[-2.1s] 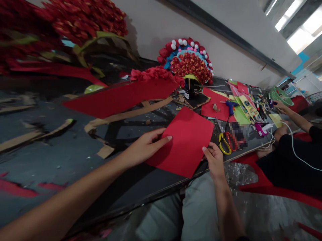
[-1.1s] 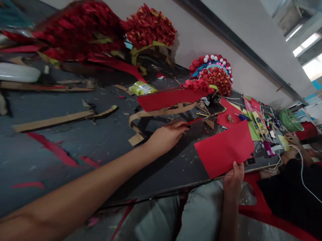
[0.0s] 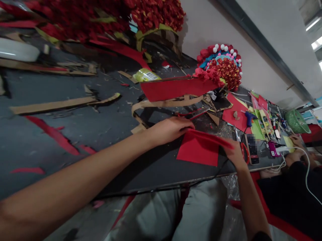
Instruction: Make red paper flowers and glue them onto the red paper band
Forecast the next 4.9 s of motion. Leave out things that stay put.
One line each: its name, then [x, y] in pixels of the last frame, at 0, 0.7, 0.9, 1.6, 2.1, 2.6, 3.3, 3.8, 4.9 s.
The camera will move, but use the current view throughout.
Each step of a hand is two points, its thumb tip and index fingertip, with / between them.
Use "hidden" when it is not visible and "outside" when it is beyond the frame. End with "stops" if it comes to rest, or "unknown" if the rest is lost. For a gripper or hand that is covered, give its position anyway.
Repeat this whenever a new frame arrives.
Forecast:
folded red paper sheet: [201, 146] [201, 149] [201, 148] [201, 149] [194, 148] [193, 149] [196, 149] [196, 149] [200, 147]
left hand: [188, 129]/[193, 133] [190, 148]/[194, 137] [189, 148]/[194, 135] [188, 149]/[193, 136] [186, 147]/[192, 137] [185, 145]/[191, 137] [179, 146]/[187, 132] [177, 149]/[184, 139] [192, 133]/[195, 132]
right hand: [221, 143]/[217, 142] [221, 144]/[213, 140] [222, 144]/[213, 139] [222, 144]/[214, 139] [200, 145]/[196, 134] [199, 143]/[196, 132] [209, 146]/[215, 139] [209, 147]/[217, 139] unknown

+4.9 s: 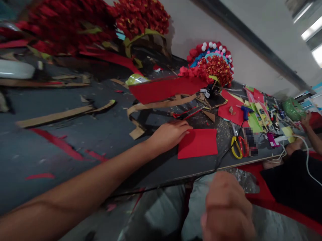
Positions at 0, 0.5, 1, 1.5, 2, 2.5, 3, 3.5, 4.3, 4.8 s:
folded red paper sheet: [198, 143] [199, 140] [203, 138] [188, 139] [192, 133] [201, 137] [207, 142] [188, 164] [189, 139] [200, 131]
left hand: [188, 131]/[192, 130] [189, 129]/[191, 128] [191, 125]/[191, 126] [192, 131]/[191, 133] [189, 128]/[193, 127] [189, 139]/[197, 136] [189, 138]/[197, 120] [196, 136]/[195, 139] [180, 113]/[180, 118] [185, 124]/[192, 121]

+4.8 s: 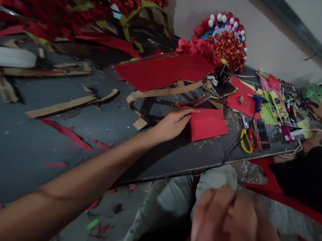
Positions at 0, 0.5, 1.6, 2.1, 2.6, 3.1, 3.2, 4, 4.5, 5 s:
folded red paper sheet: [208, 124] [213, 127] [209, 121] [206, 119] [207, 126] [215, 117] [210, 121] [199, 136] [201, 136] [197, 147]
left hand: [191, 116]/[199, 112] [198, 123]/[200, 114] [196, 117]/[196, 112] [194, 108]/[190, 111] [200, 125]/[200, 118] [196, 120]/[199, 116] [196, 120]/[197, 119] [197, 117]/[198, 119] [200, 123]/[199, 117] [202, 128]/[201, 130]

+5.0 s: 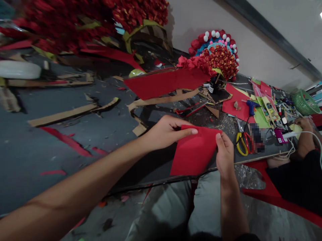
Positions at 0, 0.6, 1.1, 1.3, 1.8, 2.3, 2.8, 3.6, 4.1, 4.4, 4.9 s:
folded red paper sheet: [194, 151] [190, 147] [197, 148] [195, 147] [195, 151] [183, 179] [185, 168] [189, 172] [191, 156] [197, 145] [202, 131]
left hand: [199, 131]/[198, 134] [197, 124]/[199, 126] [197, 128]/[197, 127] [197, 125]/[196, 125] [196, 130]/[196, 129] [200, 139]/[186, 149] [198, 127]/[182, 133] [204, 143]/[194, 148] [199, 127]/[190, 134] [197, 119]/[191, 125] [190, 112]/[189, 118]
right hand: [216, 135]/[210, 137] [211, 137]/[203, 142] [215, 134]/[209, 143] [215, 134]/[210, 145] [213, 135]/[209, 146] [192, 148]/[196, 160] [200, 153]/[205, 166] [201, 150]/[197, 155] [207, 147]/[211, 157] [223, 139]/[222, 145] [217, 143]/[213, 147]

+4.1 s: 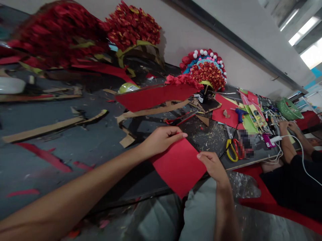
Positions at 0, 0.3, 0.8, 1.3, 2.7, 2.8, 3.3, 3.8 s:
folded red paper sheet: [180, 166] [186, 155] [192, 140] [193, 136] [201, 137] [202, 138] [200, 138] [193, 150]
left hand: [188, 136]/[179, 144] [185, 128]/[180, 135] [179, 123]/[178, 128] [174, 122]/[179, 115] [178, 129]/[181, 131] [179, 129]/[179, 133] [183, 139]/[176, 137] [187, 147]/[189, 146]
right hand: [197, 156]/[201, 166] [213, 147]/[212, 153] [206, 151]/[203, 156] [206, 155]/[203, 148] [216, 147]/[218, 142] [217, 146]/[219, 141] [225, 150]/[224, 149] [203, 153]/[201, 154]

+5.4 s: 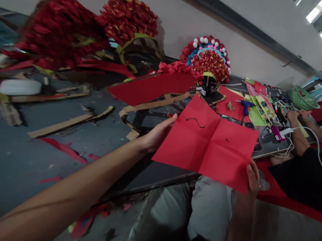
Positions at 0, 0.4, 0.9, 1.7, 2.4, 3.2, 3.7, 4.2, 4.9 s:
folded red paper sheet: [208, 143] [197, 138] [186, 137] [185, 135] [186, 133] [190, 127] [193, 125] [195, 124] [186, 130]
left hand: [180, 114]/[193, 132] [178, 111]/[192, 135] [177, 114]/[201, 129] [174, 118]/[197, 124] [186, 126]/[196, 129] [183, 118]/[182, 116] [180, 118]/[180, 117] [182, 118]/[175, 123] [186, 130]/[185, 126]

